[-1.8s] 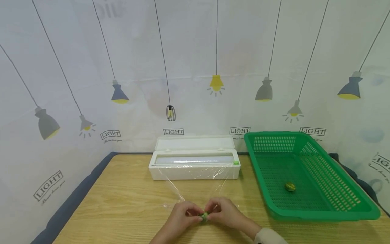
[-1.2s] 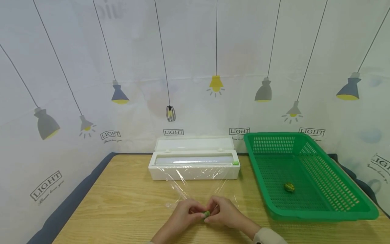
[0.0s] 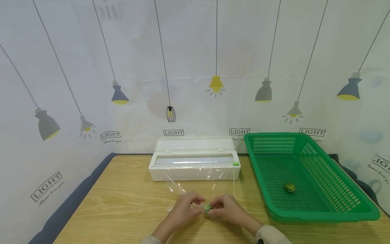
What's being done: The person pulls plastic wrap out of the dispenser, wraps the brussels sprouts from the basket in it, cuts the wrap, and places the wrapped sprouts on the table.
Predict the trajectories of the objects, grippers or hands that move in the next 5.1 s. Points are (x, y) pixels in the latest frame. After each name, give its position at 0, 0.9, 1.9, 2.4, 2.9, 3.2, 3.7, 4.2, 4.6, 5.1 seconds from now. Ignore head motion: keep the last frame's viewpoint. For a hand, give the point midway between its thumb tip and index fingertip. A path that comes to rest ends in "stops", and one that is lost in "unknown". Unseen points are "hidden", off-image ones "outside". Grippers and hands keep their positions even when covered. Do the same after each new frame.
green brussels sprout: (208, 209) (208, 203) (206, 199) (205, 196) (204, 194) (204, 192) (203, 190) (202, 188) (202, 187) (201, 184)
clear plastic wrap sheet: (201, 188) (202, 186) (201, 183) (200, 181) (200, 181) (200, 181) (200, 180) stops
left hand: (206, 202) (206, 198) (204, 196) (205, 194) (204, 191) (204, 190) (202, 186) (200, 185) (201, 185) (202, 181)
right hand: (209, 206) (208, 199) (206, 194) (206, 191) (205, 190) (205, 188) (205, 184) (204, 185) (204, 183) (204, 180)

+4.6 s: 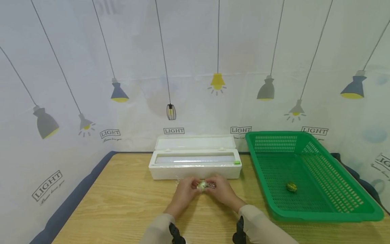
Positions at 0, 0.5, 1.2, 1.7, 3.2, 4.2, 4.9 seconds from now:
clear plastic wrap sheet: (201, 178) (201, 177) (201, 176) (202, 176) (211, 179) (185, 185) (185, 185)
left hand: (201, 184) (202, 180) (200, 179) (200, 179) (205, 171) (228, 159) (235, 160)
right hand: (205, 183) (205, 179) (205, 179) (208, 178) (223, 168) (232, 162) (237, 163)

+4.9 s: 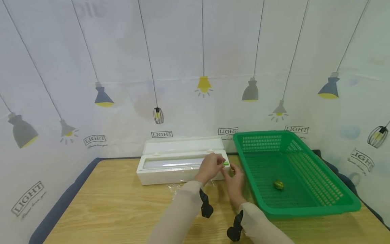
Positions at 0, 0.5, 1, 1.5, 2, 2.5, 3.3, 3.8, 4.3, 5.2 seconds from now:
small green slide cutter: (226, 163) (226, 163) (226, 163) (224, 164) (223, 163) (221, 163) (212, 164) (210, 165) (208, 165) (190, 166)
left hand: (223, 161) (224, 160) (224, 160) (221, 161) (220, 162) (218, 162) (211, 162) (209, 162) (206, 163) (189, 164)

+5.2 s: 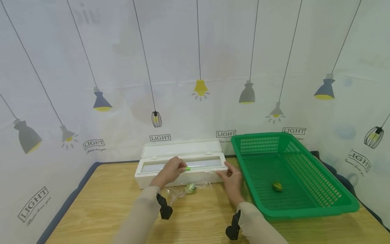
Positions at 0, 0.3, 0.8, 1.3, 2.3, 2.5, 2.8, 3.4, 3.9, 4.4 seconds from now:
clear plastic wrap sheet: (190, 188) (190, 188) (190, 188) (190, 188) (190, 188) (190, 188) (183, 190) (182, 193) (183, 195) (184, 196)
small green slide cutter: (188, 169) (184, 170) (164, 171) (144, 172) hidden hidden hidden hidden (139, 172) (139, 172)
left hand: (187, 166) (183, 167) (164, 168) (145, 170) (155, 171) (160, 173) (159, 173) (161, 179) (160, 189) (163, 197)
right hand: (221, 164) (220, 164) (220, 164) (219, 164) (219, 164) (218, 165) (217, 167) (217, 173) (218, 179) (220, 186)

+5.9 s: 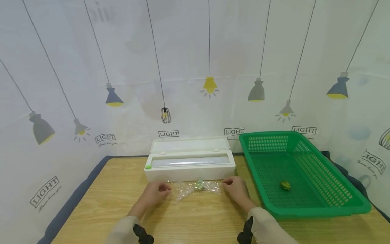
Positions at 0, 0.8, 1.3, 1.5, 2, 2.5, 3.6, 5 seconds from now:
green brussels sprout: (199, 185) (198, 185) (198, 185) (199, 185) (201, 194) (201, 202) stops
clear plastic wrap sheet: (197, 187) (196, 186) (200, 189) (202, 191) (201, 199) (200, 206) (201, 206) (199, 201)
left hand: (173, 187) (191, 190) (196, 186) (198, 185) (199, 188) (199, 196) stops
right hand: (222, 180) (201, 179) (201, 181) (203, 182) (204, 190) (204, 198) (208, 200) (200, 204)

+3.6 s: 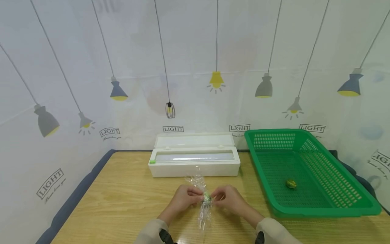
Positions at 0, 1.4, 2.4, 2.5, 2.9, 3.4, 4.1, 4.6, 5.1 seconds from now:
clear plastic wrap sheet: (205, 202) (203, 197) (202, 191) stops
right hand: (212, 197) (204, 201) (205, 194) (206, 192) (209, 187) (205, 190) stops

